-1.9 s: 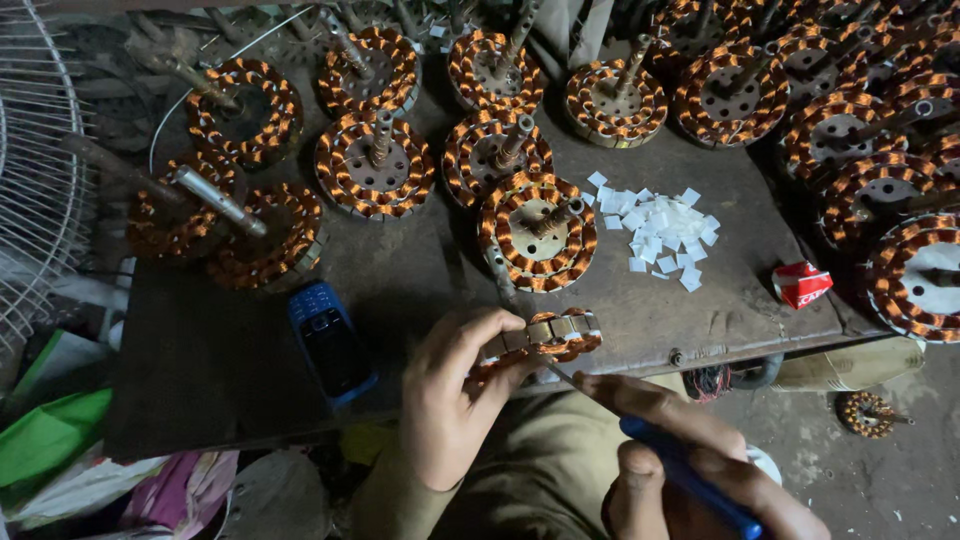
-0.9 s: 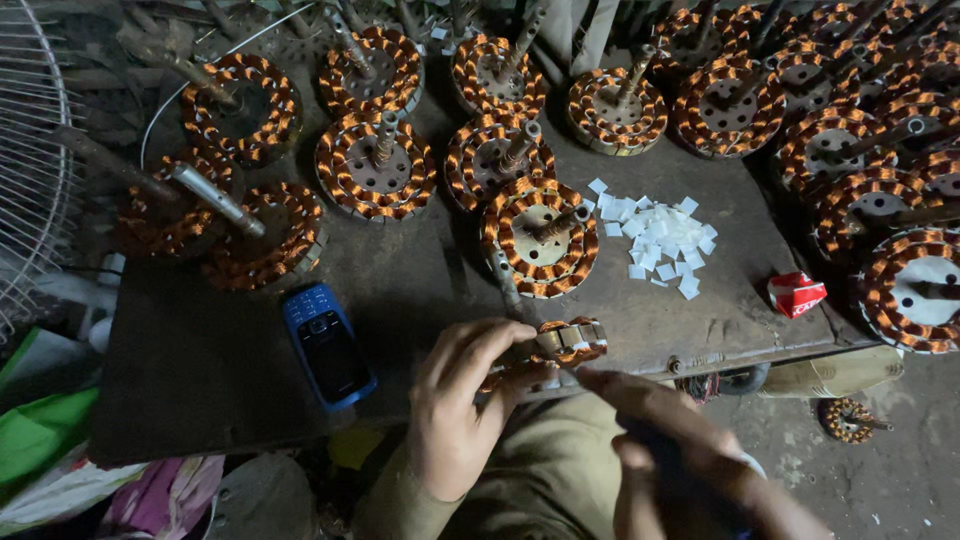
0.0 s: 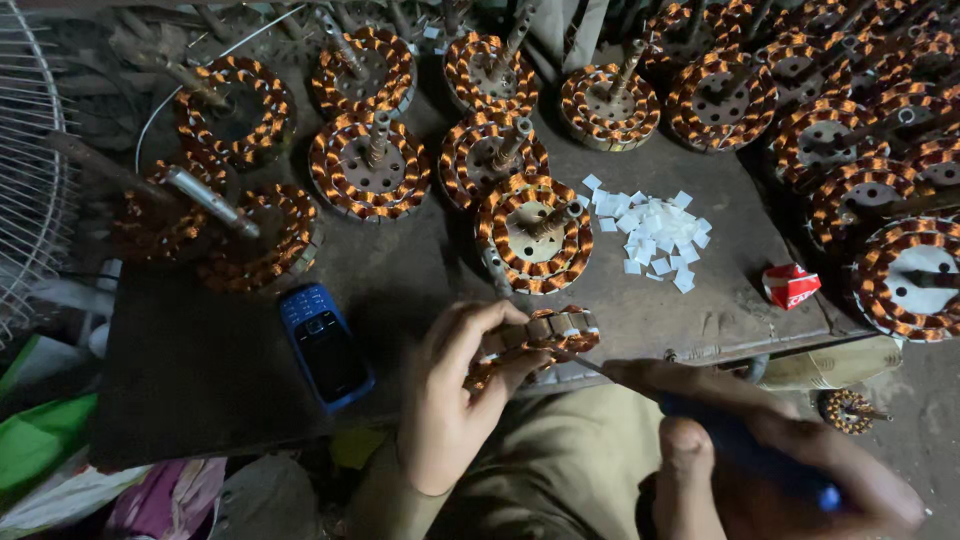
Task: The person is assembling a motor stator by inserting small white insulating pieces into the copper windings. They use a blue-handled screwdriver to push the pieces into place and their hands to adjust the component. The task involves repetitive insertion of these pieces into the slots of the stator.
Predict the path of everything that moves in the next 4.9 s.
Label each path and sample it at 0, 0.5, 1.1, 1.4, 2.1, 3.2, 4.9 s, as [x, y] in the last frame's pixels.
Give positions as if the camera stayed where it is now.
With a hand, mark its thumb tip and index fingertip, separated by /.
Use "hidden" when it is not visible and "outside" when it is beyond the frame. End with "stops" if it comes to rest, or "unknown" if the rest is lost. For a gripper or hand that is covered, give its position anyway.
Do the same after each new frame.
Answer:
blue-handled screwdriver: [675, 408] [676, 400] [634, 389] [614, 366] [659, 403] [668, 412] [693, 242]
right hand: [659, 379]/[738, 371] [680, 401]/[770, 423] [623, 389]/[722, 387] [581, 363]/[676, 344] [663, 397]/[745, 415] [683, 388]/[756, 425] [574, 278]/[576, 252]

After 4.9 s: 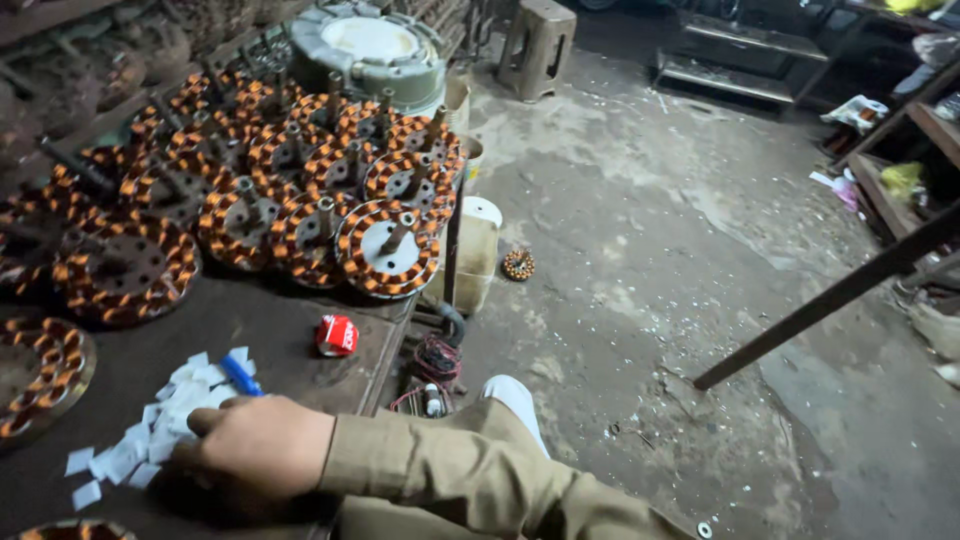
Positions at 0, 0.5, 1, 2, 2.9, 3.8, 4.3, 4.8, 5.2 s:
right hand: [218, 490]/[196, 468] [202, 448]/[165, 433] [214, 494]/[171, 460] outside outside outside outside outside outside

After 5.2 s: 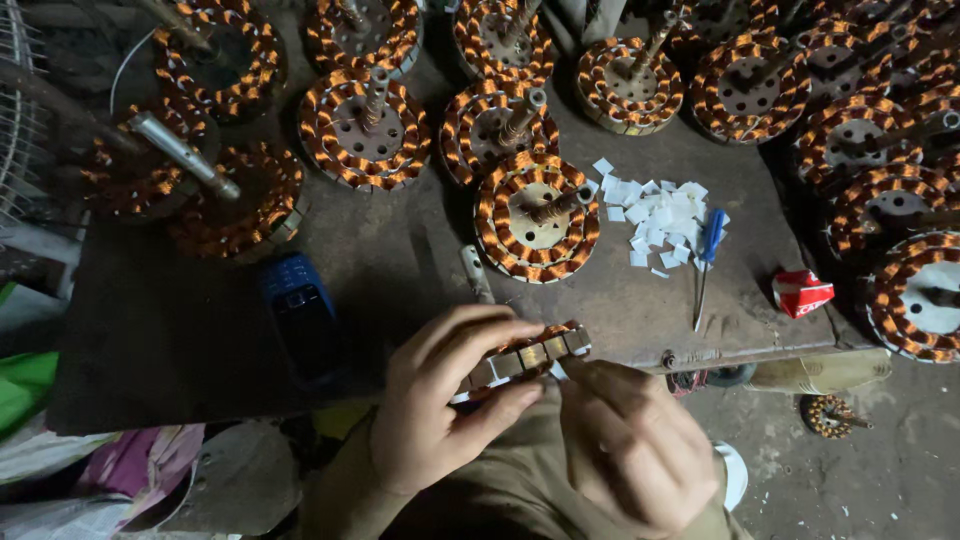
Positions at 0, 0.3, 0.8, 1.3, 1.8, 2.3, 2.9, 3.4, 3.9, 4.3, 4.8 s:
left hand: [534, 388]/[527, 326] [535, 386]/[522, 336] [541, 389]/[519, 342] [541, 396]/[520, 342] [546, 393]/[530, 337] [543, 390]/[527, 335] [533, 387]/[530, 326] [531, 396]/[531, 331] [510, 384]/[526, 322] [510, 387]/[523, 332] [525, 395]/[529, 332]
right hand: [580, 384]/[590, 380] [579, 396]/[592, 385] [582, 395]/[584, 384] [581, 411]/[580, 390] [580, 404]/[597, 411] [582, 404]/[572, 384] [594, 408]/[565, 381] [591, 382]/[559, 373] [570, 388]/[550, 365] [584, 418]/[558, 372] [597, 411]/[569, 370]

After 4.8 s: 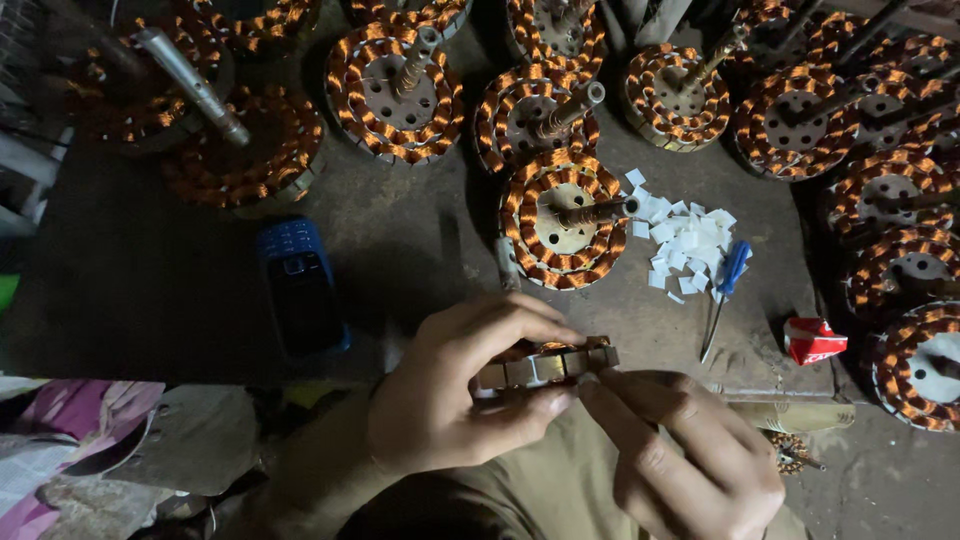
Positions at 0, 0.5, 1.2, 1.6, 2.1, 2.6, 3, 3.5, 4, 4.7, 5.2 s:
copper-wound stator with shaft: [542, 368] [543, 364] [548, 360] [550, 365] [534, 381] [545, 401] [545, 405] [548, 416] [554, 421] [556, 400] [570, 414]
small white insulating piece: [586, 378] [586, 378] [583, 383] [581, 386] [566, 402] [581, 422] [580, 425] hidden hidden [583, 417] [592, 430]
left hand: [554, 403]/[567, 336] [555, 394]/[572, 332] [558, 395]/[573, 332] [551, 396]/[570, 331] [579, 437]/[545, 351] [576, 444]/[563, 370] [577, 452]/[559, 373] [575, 451]/[563, 383] [589, 447]/[573, 386] [582, 446]/[590, 374] [589, 455]/[586, 393]
right hand: [621, 428]/[604, 383] [613, 411]/[604, 375] [598, 411]/[599, 371] [625, 394]/[614, 368] [586, 420]/[628, 356] [582, 471]/[582, 352] [580, 468]/[579, 358] [583, 449]/[577, 371] [576, 450]/[575, 376] [570, 472]/[582, 361] [760, 303]/[758, 326]

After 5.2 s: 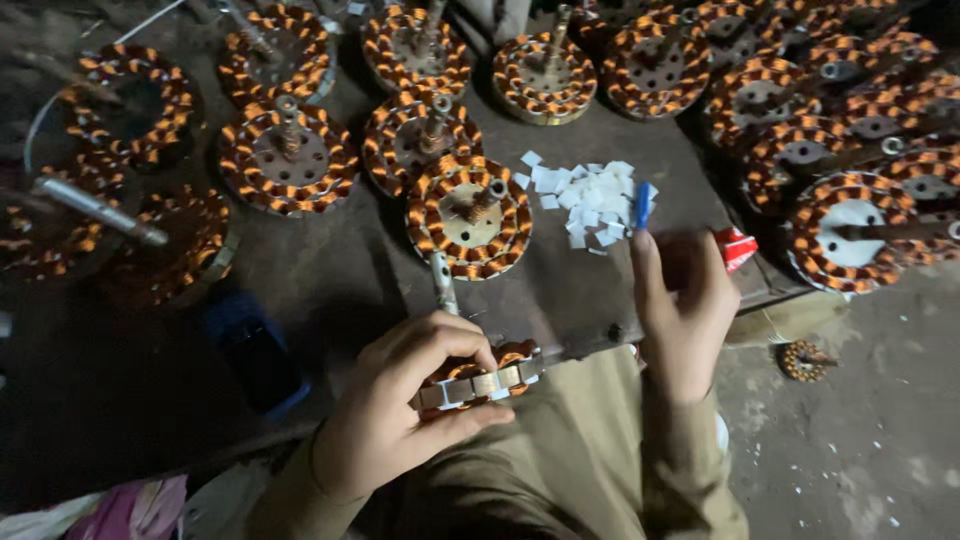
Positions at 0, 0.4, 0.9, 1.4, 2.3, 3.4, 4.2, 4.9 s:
copper-wound stator with shaft: [477, 386] [473, 389] [479, 398] [475, 413] [472, 412] [475, 411] [478, 346] [482, 342]
blue-handled screwdriver: [642, 229] [645, 226] [634, 238] [511, 278] [513, 276] [501, 286] [628, 252] [639, 253]
small white insulating piece: [499, 393] [497, 397] [505, 414] [508, 423] [503, 418] [509, 417] [491, 361] [479, 353]
left hand: [506, 416]/[482, 363] [505, 419]/[478, 366] [517, 439]/[480, 372] [524, 442]/[489, 378] [518, 437]/[498, 373] [513, 436]/[498, 380] [500, 373]/[486, 346] [481, 360]/[467, 336]
right hand: [643, 240]/[652, 260] [627, 230]/[653, 233] [681, 200]/[622, 203] [556, 221]/[495, 252] [559, 224]/[496, 247] [531, 241]/[484, 263] [614, 256]/[651, 196] [737, 265]/[777, 246]

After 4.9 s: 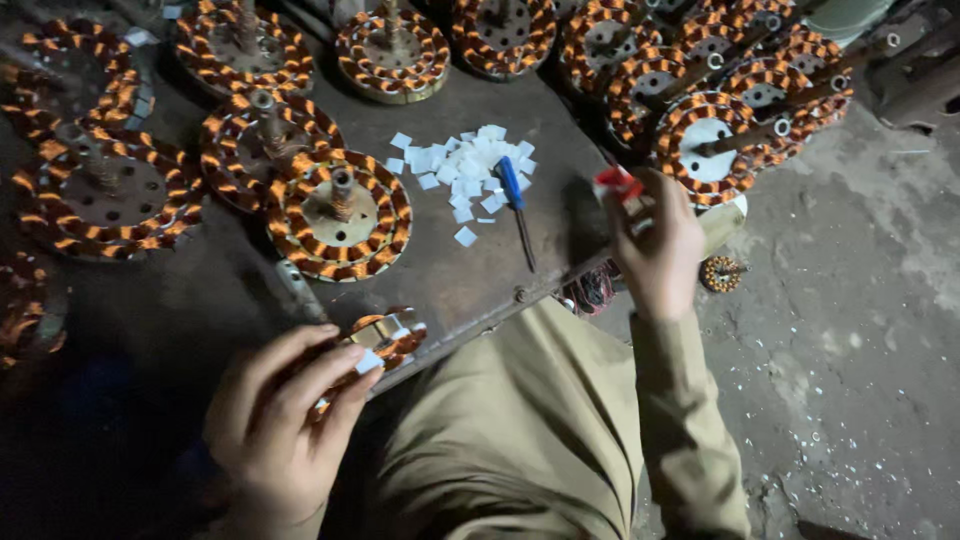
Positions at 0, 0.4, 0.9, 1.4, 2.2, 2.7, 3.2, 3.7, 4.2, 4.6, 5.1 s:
copper-wound stator with shaft: [367, 348] [379, 363] [364, 377] [346, 387] [327, 381] [324, 381] [373, 393] [386, 391] [391, 351] [400, 356] [405, 356]
small white insulating piece: [367, 360] [382, 363] [385, 368] hidden hidden [415, 323] [425, 336] [463, 335] [450, 351] [448, 358] [445, 362]
left hand: [375, 366]/[346, 347] [394, 368]/[362, 343] [378, 379]/[343, 344] [375, 391]/[347, 343] [357, 375]/[322, 326] [318, 378]/[260, 336] [363, 393]/[321, 347] [403, 379]/[323, 349] [407, 359]/[372, 350] [425, 364]/[389, 362] [418, 375]/[397, 373]
right hand: [614, 203]/[643, 177] [631, 252]/[633, 248] [440, 397]/[437, 371] [426, 415]/[368, 400] [396, 403]/[333, 388] [437, 332]/[432, 314] [441, 345]/[432, 326] [481, 342]/[481, 325] [471, 353]/[482, 342] [480, 364]/[482, 353] [485, 379]/[458, 363]

